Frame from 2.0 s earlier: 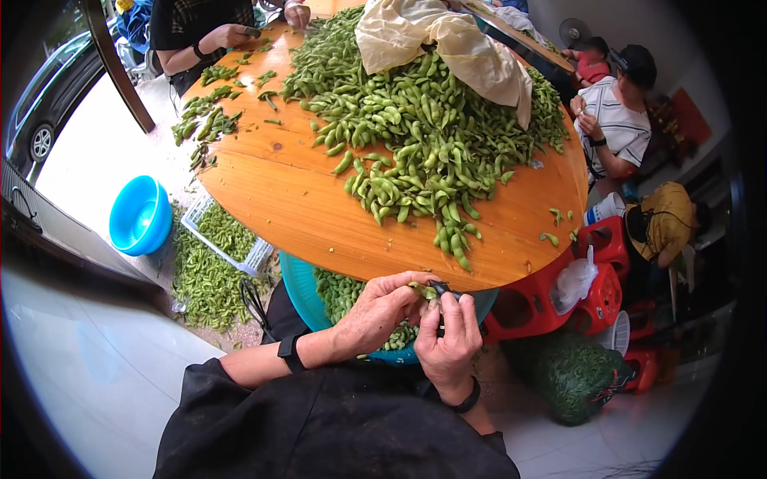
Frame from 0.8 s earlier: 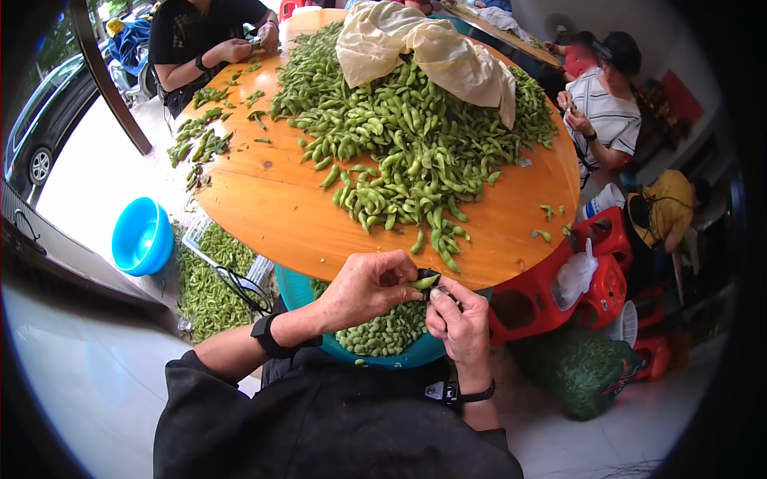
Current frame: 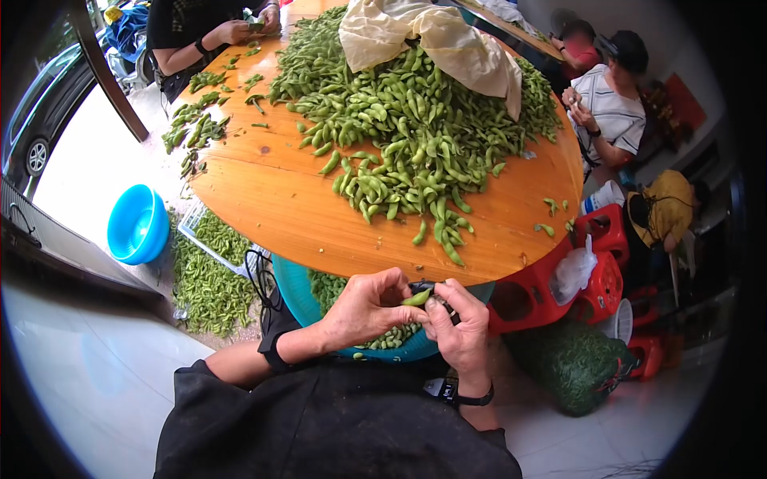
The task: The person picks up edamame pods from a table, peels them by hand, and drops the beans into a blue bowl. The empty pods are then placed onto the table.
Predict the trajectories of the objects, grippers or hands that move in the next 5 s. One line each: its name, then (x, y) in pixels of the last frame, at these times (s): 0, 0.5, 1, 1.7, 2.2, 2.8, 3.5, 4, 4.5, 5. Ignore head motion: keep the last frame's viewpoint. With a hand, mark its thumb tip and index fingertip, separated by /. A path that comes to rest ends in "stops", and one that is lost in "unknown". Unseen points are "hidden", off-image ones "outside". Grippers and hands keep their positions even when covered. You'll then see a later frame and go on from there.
small black peeling tool: (424, 287) (427, 287) (427, 286) (420, 290) (414, 291) (517, 335) (428, 271) (422, 285) (421, 295) (411, 293)
bunch of green edamame pods: hidden hidden hidden hidden hidden (405, 217) (418, 271) (400, 281) (395, 301) (398, 306)
left hand: (419, 310)/(410, 307) (417, 290)/(427, 295) (408, 296)/(420, 297) (411, 301)/(422, 285) (399, 303)/(423, 294) (418, 250)/(415, 243) (410, 284)/(411, 281) (401, 294)/(407, 299) (402, 303)/(398, 295) (399, 312)/(408, 282)
right hand: (432, 301)/(426, 291) (427, 302)/(430, 291) (430, 301)/(429, 290) (422, 306)/(424, 295) (413, 308)/(415, 298) (512, 342)/(513, 329) (428, 282)/(420, 266) (422, 296)/(412, 284) (417, 308)/(417, 298) (413, 312)/(414, 300)

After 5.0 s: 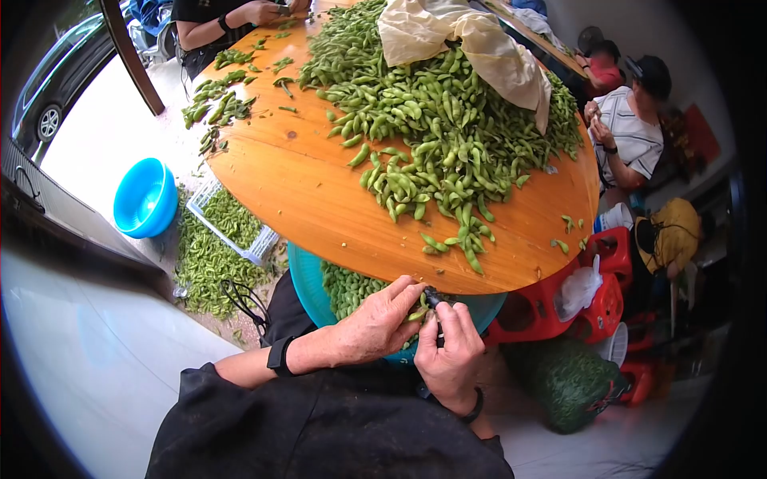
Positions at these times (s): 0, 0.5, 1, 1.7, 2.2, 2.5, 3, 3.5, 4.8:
small black peeling tool: (433, 297) (448, 292) (438, 301) (438, 298) (433, 313) (457, 306) (454, 305) (450, 309) (436, 314)
bunch of green edamame pods: (418, 309) (424, 299) (420, 295) (426, 305) (417, 291) (432, 299) (435, 298) (437, 296) (426, 304)
left hand: (418, 315)/(431, 285) (422, 311)/(432, 307) (424, 309)/(413, 311) (422, 316)/(431, 294) (411, 305)/(417, 298) (421, 311)/(422, 305) (424, 311)/(423, 300) (426, 307)/(422, 309) (421, 314)/(432, 299)
right hand: (433, 316)/(436, 304) (449, 304)/(447, 298) (434, 310)/(426, 297) (434, 313)/(434, 304) (426, 316)/(430, 303) (447, 312)/(448, 302) (440, 316)/(442, 303) (442, 315)/(442, 303) (431, 324)/(431, 313)

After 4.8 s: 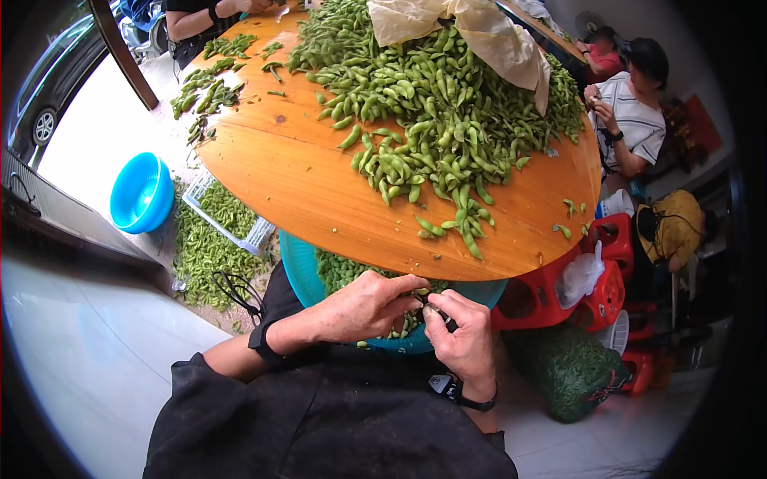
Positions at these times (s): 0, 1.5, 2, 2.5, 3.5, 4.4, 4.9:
small black peeling tool: (433, 303) (435, 292) (422, 292) (446, 298) (436, 290) stops
left hand: (416, 302)/(429, 286) (407, 281)/(406, 297) (407, 294)/(411, 294) (422, 306)/(423, 285) (417, 306)/(418, 300) (413, 311)/(416, 287) (399, 314)/(418, 291)

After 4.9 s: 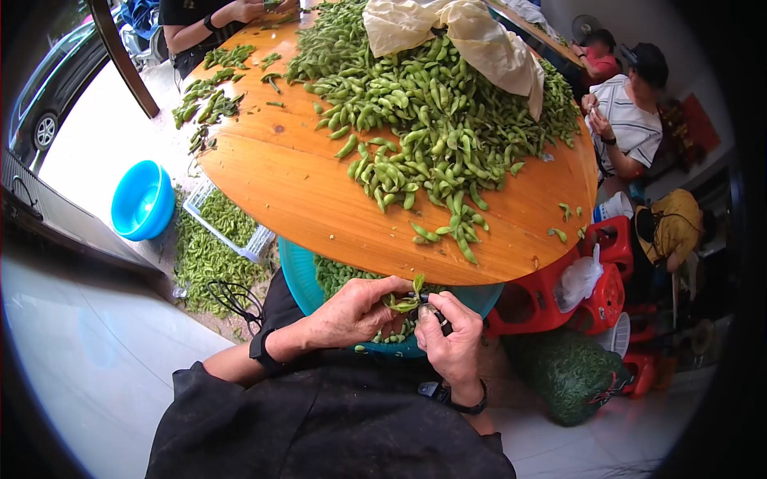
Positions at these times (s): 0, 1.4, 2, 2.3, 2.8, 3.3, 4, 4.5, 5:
small black peeling tool: (428, 299) (426, 283) (423, 291) (429, 310) (534, 326) (441, 277) (431, 286) stops
short green edamame pod: (422, 239) (419, 293) (415, 301) (418, 298) (525, 318) hidden hidden hidden hidden
curved green edamame pod: (424, 232) (424, 232) (424, 232) (424, 232) (425, 255) (426, 280) (420, 300) (424, 298) (417, 299)
left hand: (395, 318)/(413, 296) (411, 295)/(408, 296) (415, 310)/(398, 299) (405, 300)/(407, 291) (417, 231)/(431, 221) (414, 287)/(413, 278) (418, 319)/(416, 312) (428, 312)/(414, 303) (411, 286)/(417, 295)
right hand: (422, 310)/(420, 302) (425, 302)/(419, 291) (423, 309)/(421, 300) (419, 313)/(421, 301) (538, 322)/(540, 314) (440, 298)/(435, 282) (431, 304)/(426, 296) (434, 300)/(434, 294) (428, 305)/(432, 297)

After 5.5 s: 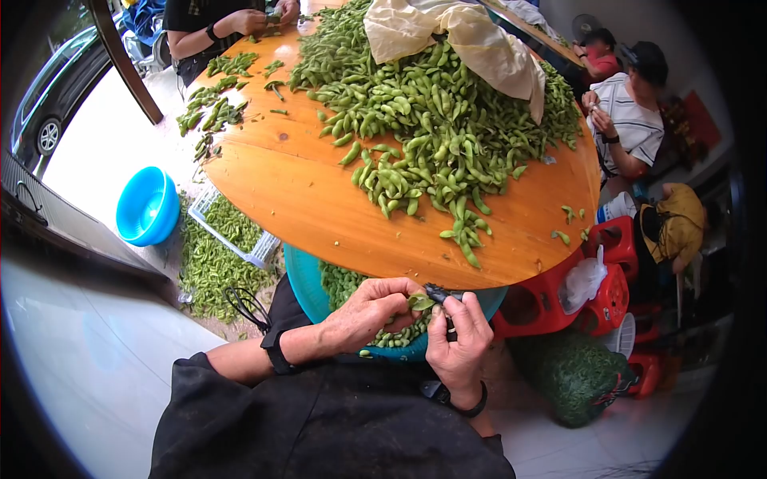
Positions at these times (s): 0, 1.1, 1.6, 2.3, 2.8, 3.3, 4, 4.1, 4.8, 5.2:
small black peeling tool: (437, 293) (436, 276) (430, 285) (436, 291) (450, 284) (534, 328) (438, 267) (437, 270) (444, 310) (436, 287)
small green edamame pod: (448, 234) (429, 282) (425, 296) (427, 298) (438, 292) hidden hidden hidden hidden hidden
long green edamame pod: (470, 256) (470, 256) (470, 256) (470, 256) (470, 256) (477, 256) (442, 270) (440, 275) (429, 296) (423, 290)
left hand: (405, 306)/(424, 306) (424, 283)/(417, 282) (421, 291)/(410, 284) (426, 309)/(421, 289) (411, 309)/(432, 287) (460, 256)/(478, 246) (429, 285)/(421, 279) (425, 288)/(417, 282) (426, 310)/(436, 287) (414, 293)/(439, 282)
right hand: (440, 309)/(443, 301) (441, 291)/(429, 274) (433, 302)/(425, 289) (435, 306)/(429, 298) (445, 299)/(442, 292) (531, 334)/(535, 322) (444, 285)/(433, 264) (443, 289)/(431, 270) (432, 316)/(430, 305) (433, 301)/(436, 287)

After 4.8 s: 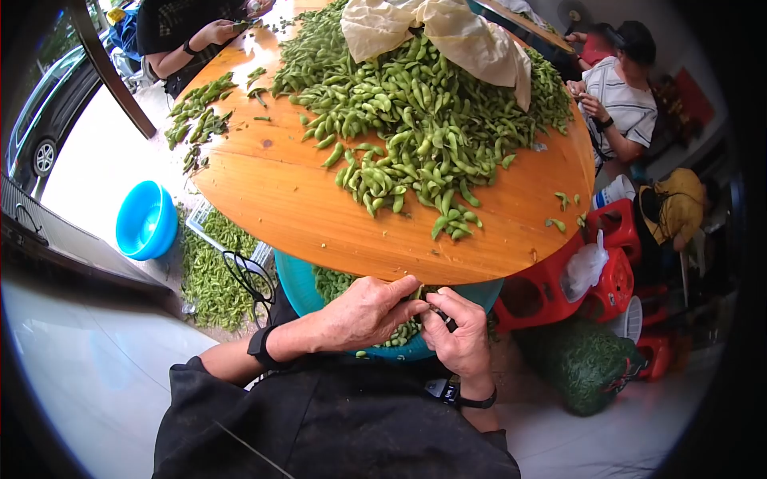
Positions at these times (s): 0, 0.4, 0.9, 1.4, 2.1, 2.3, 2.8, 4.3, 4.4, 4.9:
small black peeling tool: (435, 307) (424, 283) (428, 276) (433, 276) (420, 287) (427, 292) (515, 319) (439, 288) (439, 287) (430, 289)
plump green edamame pod: hidden hidden hidden hidden (440, 227) (440, 227) (445, 219) (431, 301) (431, 300) (417, 298)
left hand: (415, 307)/(425, 284) (403, 290)/(428, 278) (409, 294)/(431, 279) (414, 292)/(434, 277) (411, 295)/(415, 295) (411, 310)/(424, 312) (443, 233)/(439, 217) (423, 295)/(419, 303) (422, 298)/(421, 304) (413, 296)/(406, 310)
right hand: (423, 313)/(421, 302) (423, 298)/(425, 284) (427, 293)/(427, 282) (428, 296)/(434, 285) (424, 304)/(426, 291) (432, 309)/(436, 297) (515, 325)/(516, 313) (447, 303)/(437, 291) (447, 303)/(438, 293) (429, 305)/(426, 299)

